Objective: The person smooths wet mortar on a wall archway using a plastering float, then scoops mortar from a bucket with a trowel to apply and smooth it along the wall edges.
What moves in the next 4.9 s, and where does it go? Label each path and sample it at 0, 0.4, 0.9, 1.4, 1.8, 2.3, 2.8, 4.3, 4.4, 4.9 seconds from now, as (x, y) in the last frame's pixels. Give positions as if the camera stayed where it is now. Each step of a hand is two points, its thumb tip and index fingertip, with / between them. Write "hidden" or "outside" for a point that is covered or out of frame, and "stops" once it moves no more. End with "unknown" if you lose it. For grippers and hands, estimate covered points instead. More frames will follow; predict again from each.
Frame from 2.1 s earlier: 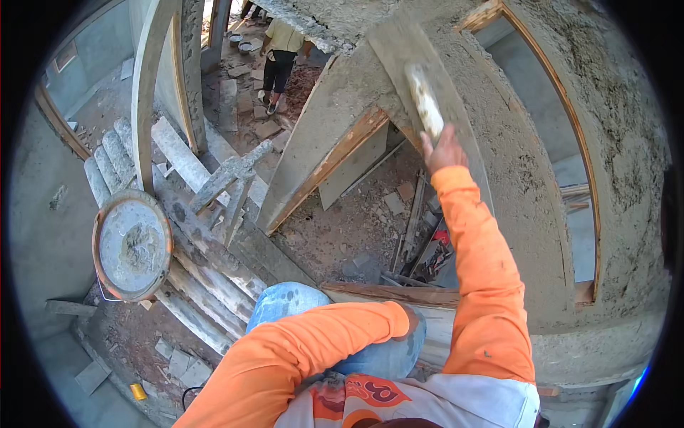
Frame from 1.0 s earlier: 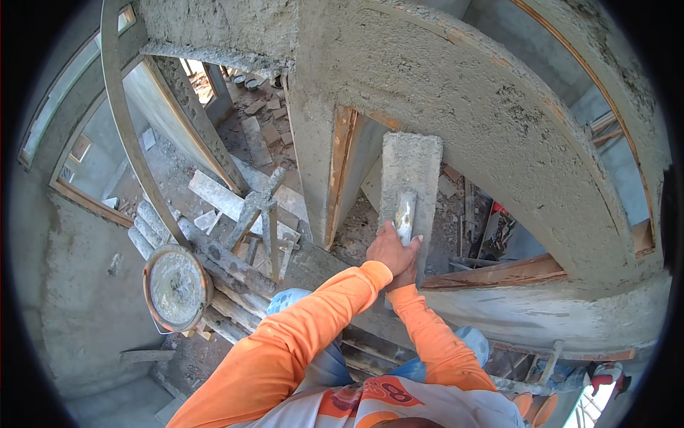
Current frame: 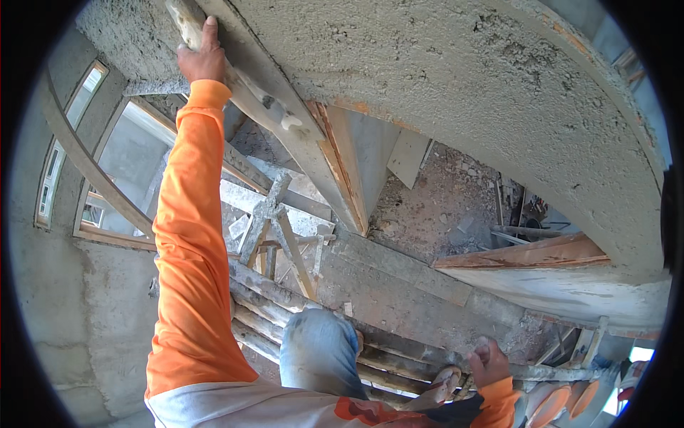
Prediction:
long plastering float with white handle: (222, 59) (240, 71) (245, 68) (267, 83) (286, 110) (271, 105) (251, 50) (293, 214) stops
left hand: (212, 20)/(204, 38) (240, 50)/(226, 61) (240, 41)/(227, 54) (269, 64)/(253, 74) (294, 95)/(277, 103) (276, 93)/(258, 97) (249, 16)/(225, 33) (308, 219)/(300, 222) stops
right hand: (468, 358)/(481, 343) (475, 360)/(487, 349) (475, 354)/(484, 341) (474, 351)/(483, 336) (472, 341)/(481, 326) (473, 341)/(481, 330) (473, 347)/(483, 333) (329, 119)/(333, 104) (343, 123)/(345, 106) (338, 103)/(347, 101)

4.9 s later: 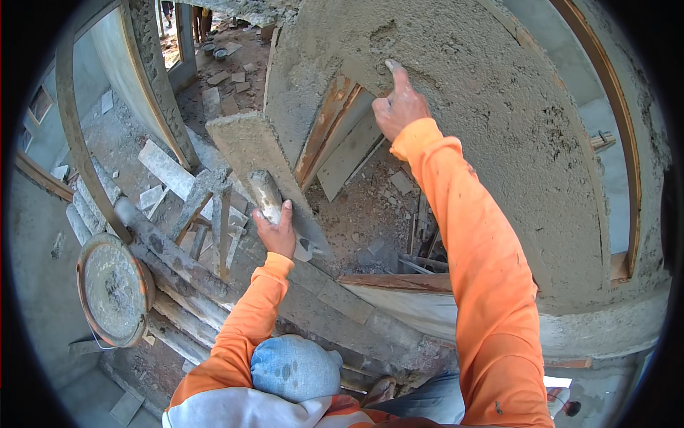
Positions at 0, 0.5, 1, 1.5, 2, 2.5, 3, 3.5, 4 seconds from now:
long plastering float with white handle: (269, 193) (293, 129) (341, 22) outside (342, 2) (367, 32) (395, 74) (456, 124) (495, 134)
left hand: (286, 202)/(268, 203) (308, 138)/(289, 138) outside outside outside (396, 18)/(356, 5) (416, 75)/(383, 58) (465, 146)/(439, 128) (508, 149)/(480, 130)
right hand: (384, 96)/(388, 99) (401, 281)/(404, 278) (428, 348)/(430, 339) (437, 345)/(440, 335) (438, 351)/(441, 339) (440, 351)/(441, 339) (436, 350)/(437, 338) (435, 353)/(438, 340) (449, 360)/(448, 345)

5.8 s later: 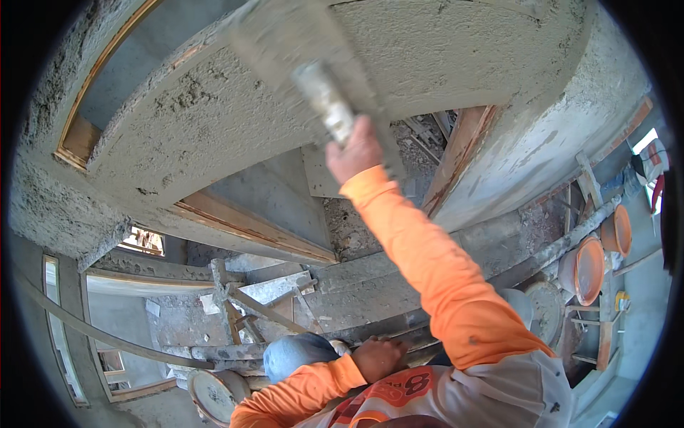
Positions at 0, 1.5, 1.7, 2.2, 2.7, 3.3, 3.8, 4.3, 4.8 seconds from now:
long plastering float with white handle: (331, 107) (333, 85) (318, 89) (167, 189) (160, 177) (217, 151) (261, 88) (277, 87) (368, 53)
left hand: (403, 367)/(404, 345) (354, 368)/(354, 355) (361, 369)/(362, 353) (364, 356)/(369, 342) (361, 352)/(367, 342) (364, 349)/(363, 331) (364, 349)/(366, 331) stops
right hand: (346, 136)/(365, 121) (295, 119)/(325, 106) (299, 117)/(327, 102) (167, 210)/(180, 190) (163, 204)/(177, 183) (214, 177)/(237, 157) (236, 113)/(277, 93) (260, 110)/(298, 96) (350, 72)/(391, 65)

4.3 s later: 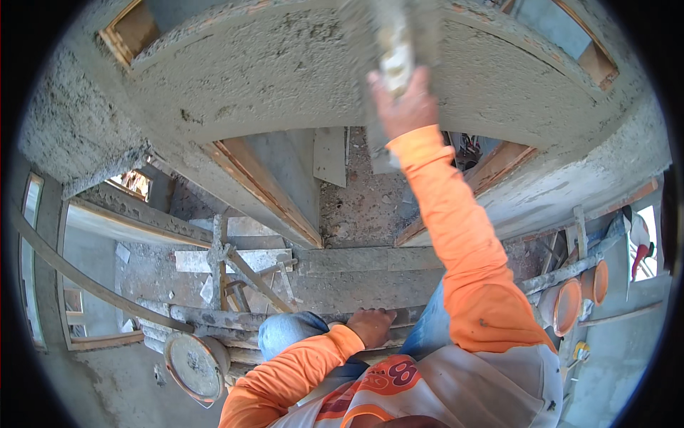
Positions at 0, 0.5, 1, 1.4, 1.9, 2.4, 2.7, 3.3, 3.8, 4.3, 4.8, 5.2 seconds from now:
long plastering float with white handle: (395, 64) (479, 74) (566, 140) (320, 77) (168, 167) (299, 87) (498, 100) (554, 232) (538, 234) (532, 234) stops
left hand: (388, 332)/(390, 316) (385, 333)/(388, 315) (372, 333)/(374, 315) (374, 332)/(380, 320) unknown
right hand: (373, 77)/(408, 80) (464, 83)/(490, 91) (577, 124)/(574, 129) (302, 93)/(332, 92) (164, 188)/(179, 171) (276, 117)/(315, 102) (483, 109)/(497, 109) (564, 226)/(564, 226) (542, 229)/(542, 229) (534, 231)/(537, 229) (530, 231)/(534, 230) (529, 232)/(533, 231)

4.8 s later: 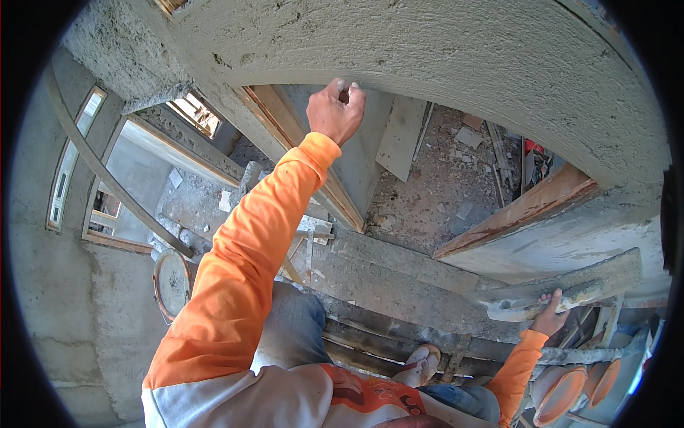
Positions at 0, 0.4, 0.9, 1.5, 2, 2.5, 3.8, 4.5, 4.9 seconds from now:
long plastering float with white handle: (558, 292) (558, 292) (573, 292) (600, 124) (234, 65) (556, 94) (427, 28) (386, 30) (629, 246)
left hand: (355, 92)/(342, 70) (354, 92)/(349, 77) (410, 158)/(401, 163) (338, 352)/(352, 334) (336, 337)/(353, 320) (327, 336)/(341, 316) (342, 324)/(354, 309) (344, 325)/(362, 305) (366, 336)/(383, 317)
right hand: (559, 290)/(564, 291) (557, 291)/(563, 292) (576, 289)/(578, 286) (600, 109)/(605, 123) (223, 78)/(236, 66) (547, 73)/(561, 90) (399, 47)/(444, 44) (340, 57)/(388, 57) (650, 234)/(644, 240)

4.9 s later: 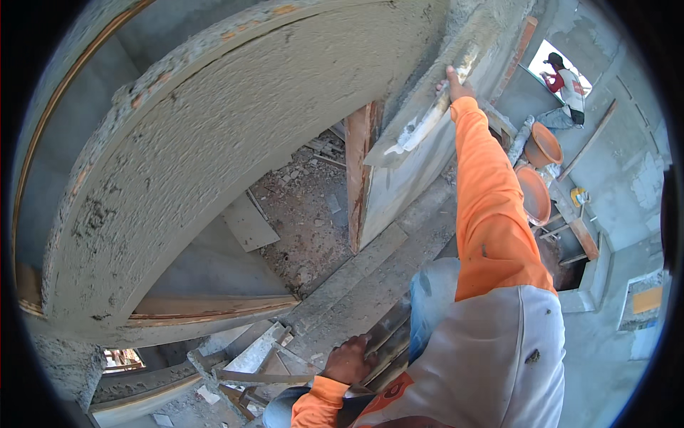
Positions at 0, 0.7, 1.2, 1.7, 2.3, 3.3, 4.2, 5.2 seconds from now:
long plastering float with white handle: (440, 91) (357, 53) (363, 44) (378, 51) (406, 69) (416, 135) (531, 183) (521, 183)
left hand: (376, 355)/(367, 335) (367, 332)/(359, 318) (357, 334)/(351, 322) (360, 331)/(352, 318) (366, 337)/(359, 322) (378, 316)/(369, 299) (364, 291)/(363, 285) (372, 297)/(363, 294)
right hand: (445, 64)/(446, 72) (373, 49)/(390, 56) (382, 32)/(392, 41) (394, 38)/(405, 44) (408, 66)/(421, 68) (410, 138)/(422, 137) (562, 175)/(557, 187) (514, 269)/(523, 263)

